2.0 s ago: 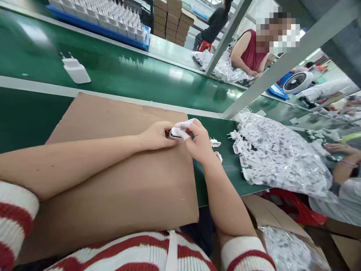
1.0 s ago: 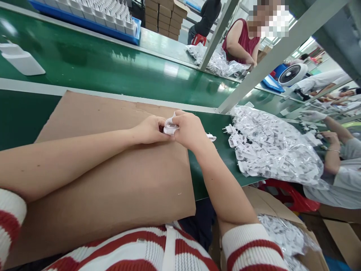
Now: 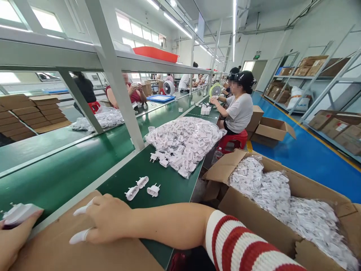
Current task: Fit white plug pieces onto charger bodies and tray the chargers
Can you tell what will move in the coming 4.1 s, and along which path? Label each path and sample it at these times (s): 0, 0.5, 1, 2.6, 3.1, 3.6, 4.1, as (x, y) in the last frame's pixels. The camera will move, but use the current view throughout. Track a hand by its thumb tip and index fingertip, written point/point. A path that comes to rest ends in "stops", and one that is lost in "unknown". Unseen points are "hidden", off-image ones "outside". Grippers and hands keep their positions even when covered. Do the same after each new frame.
white charger body: (37, 236) (13, 227) hidden hidden hidden hidden hidden
white charger body: hidden (122, 146) (122, 146) (122, 146) (122, 146) (79, 179) (57, 225)
white two-pin plug piece: (132, 193) (132, 193) (132, 193) (128, 201) (117, 198) (107, 212) (94, 229)
white two-pin plug piece: (143, 181) (143, 181) (143, 181) hidden hidden hidden (118, 195)
right hand: (65, 252)/(71, 216) (74, 244)/(85, 214) (74, 245)/(81, 231) (137, 199)/(134, 190) (121, 184)/(123, 180) unknown

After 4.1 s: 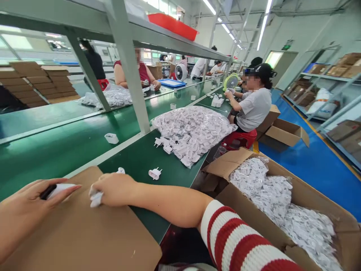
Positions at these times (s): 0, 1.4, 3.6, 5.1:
white charger body: (59, 190) outside hidden hidden
white two-pin plug piece: (96, 198) (70, 229) hidden hidden
white charger body: (112, 139) (112, 139) (68, 211) (78, 224)
white two-pin plug piece: (120, 172) (103, 194) (96, 175) (78, 207)
left hand: (79, 188)/(73, 186) (91, 228)/(92, 224) (90, 205)/(90, 192) (100, 221)/(100, 214)
right hand: (98, 197)/(93, 195) (90, 216)/(77, 220) (97, 179)/(100, 177) (72, 211)/(86, 198)

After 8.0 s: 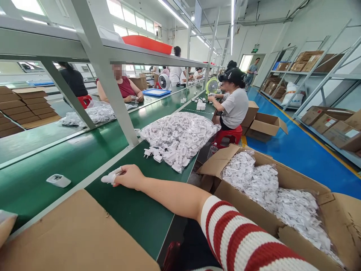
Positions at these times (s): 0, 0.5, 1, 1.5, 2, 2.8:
white charger body: (58, 181) (67, 198) (75, 216) (58, 255) (50, 268) (47, 270)
white two-pin plug piece: (109, 178) (111, 175) (107, 181) (79, 218) outside (55, 256)
right hand: (104, 184)/(110, 178) (113, 181)/(111, 175) (112, 185)/(108, 180) (102, 202)/(103, 197) (85, 228)/(86, 223) (103, 222)/(95, 232)

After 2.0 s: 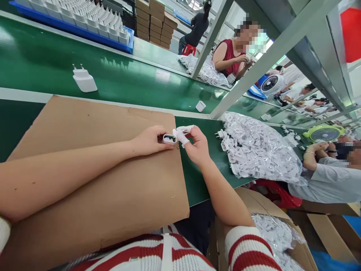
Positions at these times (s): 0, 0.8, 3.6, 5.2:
clear bag of white plug pieces: (258, 148) (258, 148) (245, 134) hidden
right hand: (178, 135)/(177, 133) (177, 141)/(172, 141) (288, 134)/(291, 138) unknown

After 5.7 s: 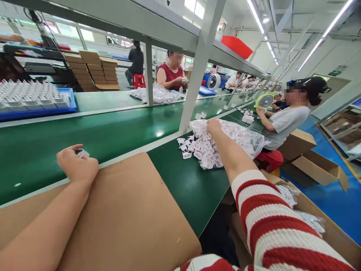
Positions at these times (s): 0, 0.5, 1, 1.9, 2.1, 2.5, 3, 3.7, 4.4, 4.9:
white charger body: (83, 154) (95, 156) (107, 157) (117, 184) (122, 186) (128, 220) (141, 213) (131, 213) (140, 209) (110, 162)
white two-pin plug piece: hidden hidden hidden (141, 183) (143, 202) (152, 208) (148, 226) (130, 214) (141, 208) (105, 159)
clear bag of white plug pieces: (225, 143) (222, 146) (223, 154) (231, 156) stops
right hand: (205, 127)/(206, 124) (216, 116)/(216, 117) (216, 127)/(212, 125) (147, 175)/(147, 166) (149, 180)/(146, 169) (151, 185)/(151, 183) (145, 182)/(145, 173) (149, 187)/(141, 191) (147, 186)/(138, 185) (183, 153)/(182, 147)

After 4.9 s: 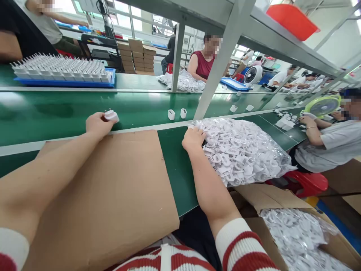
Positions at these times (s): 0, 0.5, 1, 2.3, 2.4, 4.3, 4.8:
white charger body: (112, 117) (84, 113) (84, 113) (84, 113) (84, 113) hidden hidden
white two-pin plug piece: (109, 114) (80, 107) (80, 107) (80, 107) (80, 107) hidden hidden
white charger body: (171, 114) (171, 114) (171, 114) (142, 155) (141, 155) (98, 112) (98, 112)
white two-pin plug piece: hidden (160, 143) (157, 142) (150, 151) (150, 151) (95, 108) (95, 108)
left hand: (122, 120)/(114, 120) (146, 120)/(141, 109) (158, 121)/(151, 109) (151, 158)/(150, 153) (150, 158)/(149, 154) unknown
right hand: (189, 138)/(189, 132) (163, 143)/(159, 142) (158, 146)/(153, 142) (156, 153)/(145, 148) (155, 152)/(147, 152) (179, 137)/(184, 128) (170, 135)/(166, 133)

